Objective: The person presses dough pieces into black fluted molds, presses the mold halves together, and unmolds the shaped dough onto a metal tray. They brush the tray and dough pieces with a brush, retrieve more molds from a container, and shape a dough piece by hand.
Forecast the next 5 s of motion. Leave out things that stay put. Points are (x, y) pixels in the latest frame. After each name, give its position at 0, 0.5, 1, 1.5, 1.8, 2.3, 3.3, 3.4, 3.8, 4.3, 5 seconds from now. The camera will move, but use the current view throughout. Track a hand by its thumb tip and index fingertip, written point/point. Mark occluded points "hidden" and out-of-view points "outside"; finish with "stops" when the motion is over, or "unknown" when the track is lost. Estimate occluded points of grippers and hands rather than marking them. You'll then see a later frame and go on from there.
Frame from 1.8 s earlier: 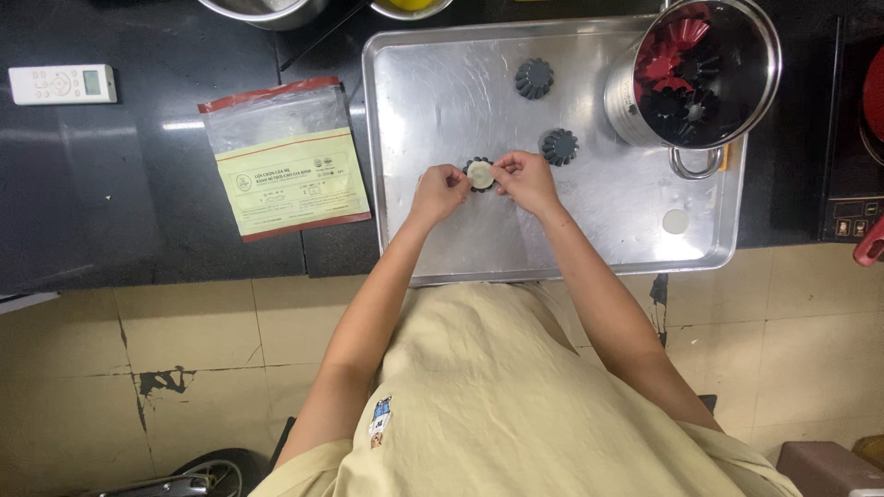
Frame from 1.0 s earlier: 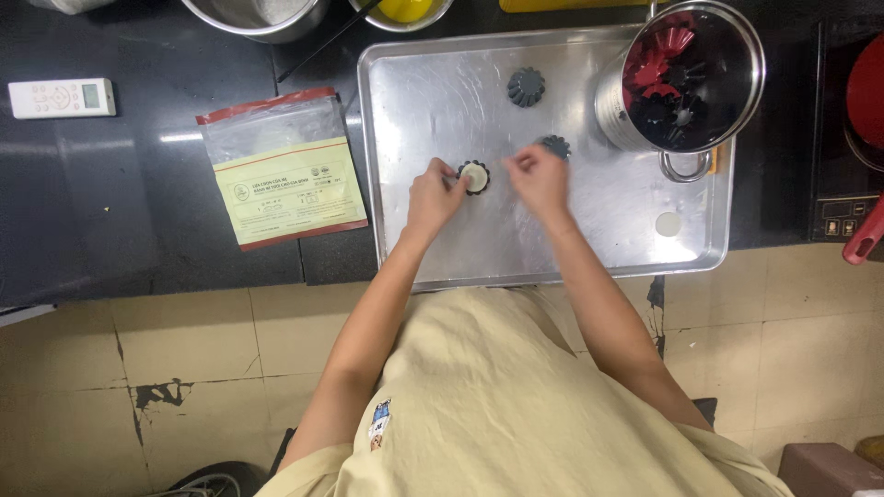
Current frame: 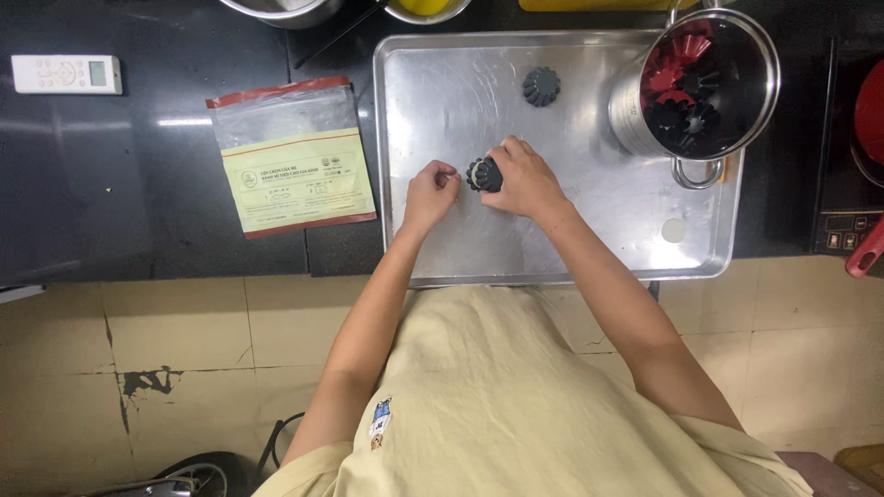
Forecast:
black fluted mold: (478, 175) (478, 175) (474, 179) (506, 203) (527, 260) (526, 269) (518, 234) (519, 234) (507, 235) (511, 222) (521, 243)
black fluted mold: (486, 174) (481, 173) (476, 174) (507, 197) (529, 253) (529, 263) (534, 236) (535, 235) (588, 232) (624, 229) (537, 244)
left hand: (456, 175)/(453, 172) (457, 174)/(453, 173) (486, 188)/(467, 170) (502, 225)/(494, 205) (520, 283)/(509, 251) (523, 288)/(521, 250) (529, 273)/(530, 188) (529, 274)/(533, 193) (486, 266)/(518, 191) (473, 233)/(524, 179) (518, 279)/(528, 208)
right hand: (486, 195)/(490, 158) (481, 196)/(485, 159) (483, 194)/(479, 162) (503, 225)/(514, 204) (523, 267)/(541, 248) (521, 273)/(538, 259) (542, 269)/(540, 215) (543, 270)/(540, 216) (576, 275)/(602, 194) (598, 278)/(642, 185) (531, 276)/(545, 211)

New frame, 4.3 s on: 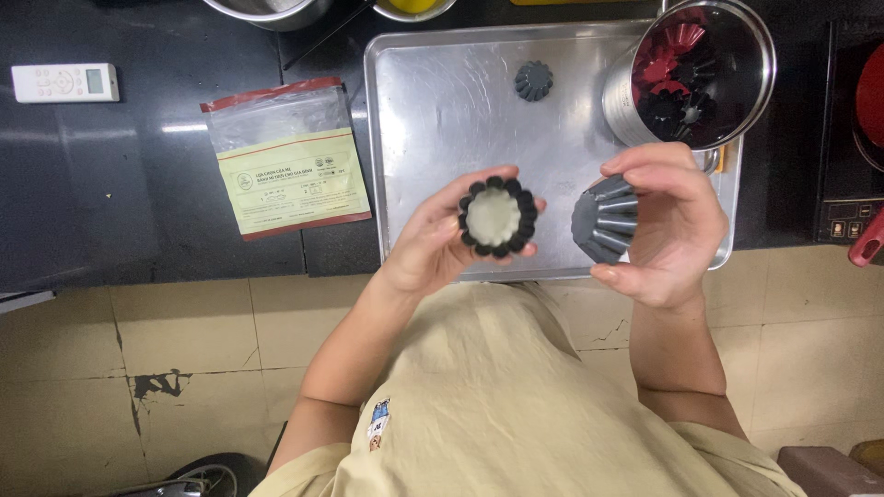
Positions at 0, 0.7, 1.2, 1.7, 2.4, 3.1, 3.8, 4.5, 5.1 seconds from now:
black fluted mold: (497, 217) (508, 238) (500, 206) (520, 272) (524, 283) (529, 293) (522, 273) (508, 215) (513, 238)
black fluted mold: (605, 220) (522, 237) (513, 206) (521, 264) (524, 275) (530, 284) (522, 264) (515, 212) (525, 238)
left hand: (455, 228)/(509, 173) (506, 274)/(514, 202) (515, 248)/(498, 179) (511, 294)/(499, 267) (510, 312)/(508, 274) (514, 323)/(509, 295) (519, 299)/(505, 265) (517, 265)/(516, 165) (517, 271)/(526, 194)
right hand: (582, 270)/(623, 175) (518, 270)/(527, 204) (521, 247)/(518, 193) (516, 285)/(532, 267) (521, 302)/(541, 283) (526, 306)/(539, 284) (532, 294)/(544, 264) (508, 249)/(516, 229) (523, 272)/(521, 212)

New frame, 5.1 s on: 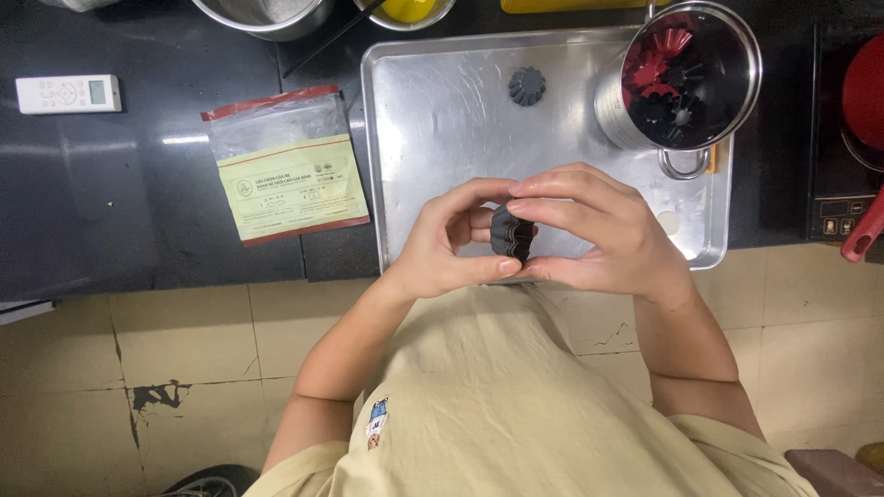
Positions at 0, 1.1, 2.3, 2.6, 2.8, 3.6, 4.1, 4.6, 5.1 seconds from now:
black fluted mold: (521, 235) (639, 250) (532, 310) (541, 313) (534, 314) (528, 313) (552, 238) (526, 222) (508, 228)
left hand: (513, 267)/(521, 192) (441, 233)/(533, 201) (472, 263)/(525, 185) (471, 266)/(523, 185) (472, 273)/(518, 187) (454, 247)/(522, 189) (492, 256)/(516, 178) (515, 265)/(517, 184) (503, 246)/(503, 207)
right hand: (519, 268)/(516, 208) (612, 301)/(660, 203) (541, 340)/(523, 277) (547, 343)/(525, 273) (543, 342)/(522, 279) (535, 342)/(520, 282) (538, 275)/(562, 202) (524, 260)/(531, 196) (504, 254)/(512, 199)

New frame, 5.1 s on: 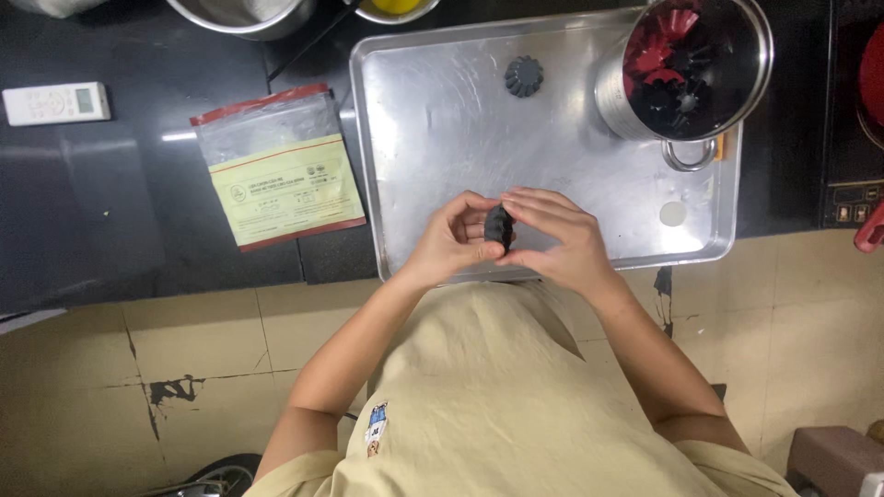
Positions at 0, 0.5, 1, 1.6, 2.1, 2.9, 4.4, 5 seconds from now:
black fluted mold: (497, 229) (466, 103) (473, 82) stops
black fluted mold: (504, 229) (467, 102) (473, 81) stops
zip bag with yellow label and red trim: (279, 167) (279, 167) (279, 167) (279, 167) (279, 167) (211, 169) (241, 183) (259, 183)
red fluted mold: hidden hidden hidden (663, 100) (707, 64) hidden hidden hidden
left hand: (499, 249)/(499, 208) (476, 116)/(471, 78) (504, 94)/(481, 42) (562, 98)/(563, 66) (386, 179)/(375, 183) (248, 229)/(237, 195) (291, 216)/(283, 208) (239, 210)/(208, 190)
right hand: (500, 258)/(506, 202) (586, 215)/(594, 187) (713, 91)/(726, 71) (675, 111)/(669, 91) (710, 72)/(721, 40) (295, 174)/(293, 150) (246, 227)/(238, 206) (241, 197)/(243, 173)

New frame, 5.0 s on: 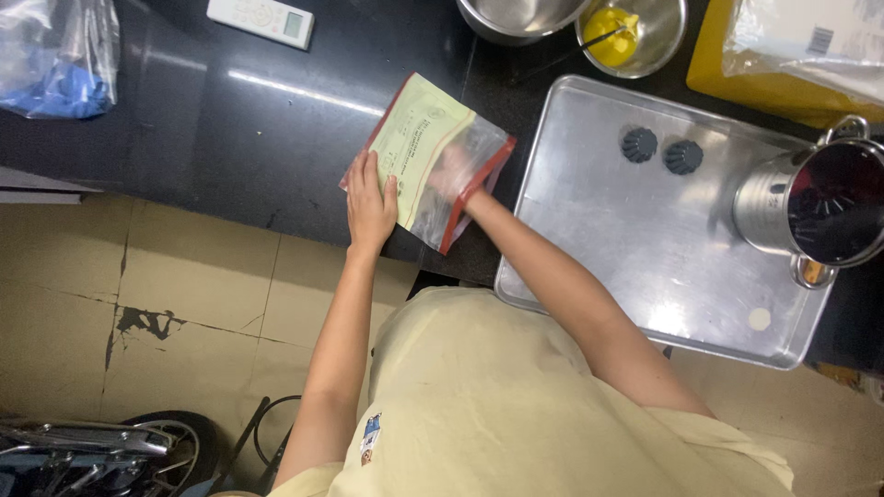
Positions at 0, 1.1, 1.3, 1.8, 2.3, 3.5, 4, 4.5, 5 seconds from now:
zip bag with yellow label and red trim: (431, 160) (452, 163) (473, 169) stops
round dough disc: hidden (620, 201) (646, 202) (721, 245) (825, 281) (834, 277) (830, 282) (834, 280) (825, 271)
left hand: (393, 176)/(372, 148) (502, 181)/(502, 146) (520, 164)/(521, 134) (710, 270)/(707, 244) (802, 314)/(820, 287) (811, 306)/(834, 288) (810, 315)/(827, 296) (813, 313)/(831, 297) (808, 306)/(816, 288)
right hand: (406, 166)/(411, 144) (638, 206)/(632, 203) (665, 214)/(653, 203) (717, 276)/(740, 265) (820, 309)/(853, 302) (824, 306)/(862, 296) (827, 306)/(854, 298) (829, 308)/(861, 295) (824, 297)/(856, 286)

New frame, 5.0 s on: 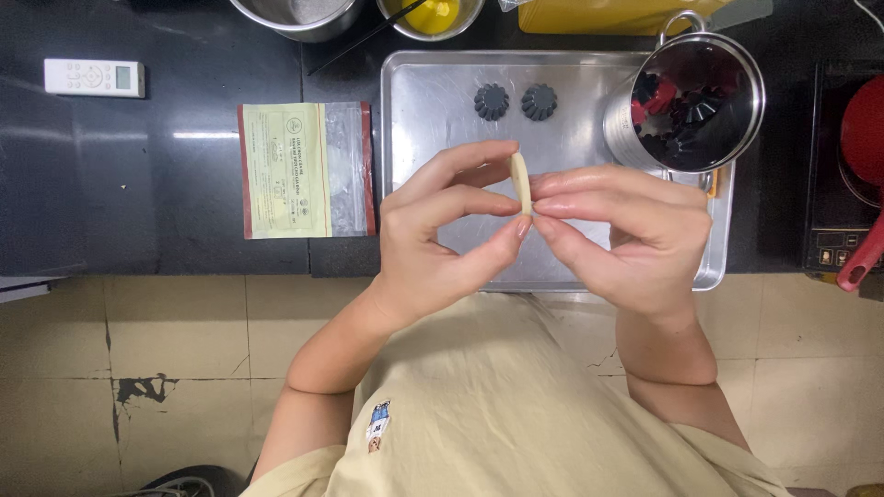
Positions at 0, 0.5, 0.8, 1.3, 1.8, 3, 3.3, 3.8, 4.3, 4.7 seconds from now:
round dough disc: (521, 185) (522, 193) (520, 199) (523, 211) (518, 212) (519, 229) (526, 225) (519, 217) (519, 224) (518, 231)
left hand: (522, 225)/(517, 205) (522, 230)/(525, 209) (525, 237)/(519, 214) (520, 248)/(521, 227) (518, 252)/(513, 232) (523, 269)/(511, 248) (520, 264)/(505, 243) (528, 253)/(512, 231) (527, 262)/(511, 241) (527, 268)/(510, 250)
right hand: (537, 212)/(544, 193) (546, 222)/(546, 204) (542, 229)/(543, 215) (548, 242)/(543, 223) (539, 240)/(537, 223) (548, 261)/(545, 242) (547, 253)/(550, 227) (548, 250)/(548, 228) (547, 252)/(546, 232) (548, 258)/(547, 235)

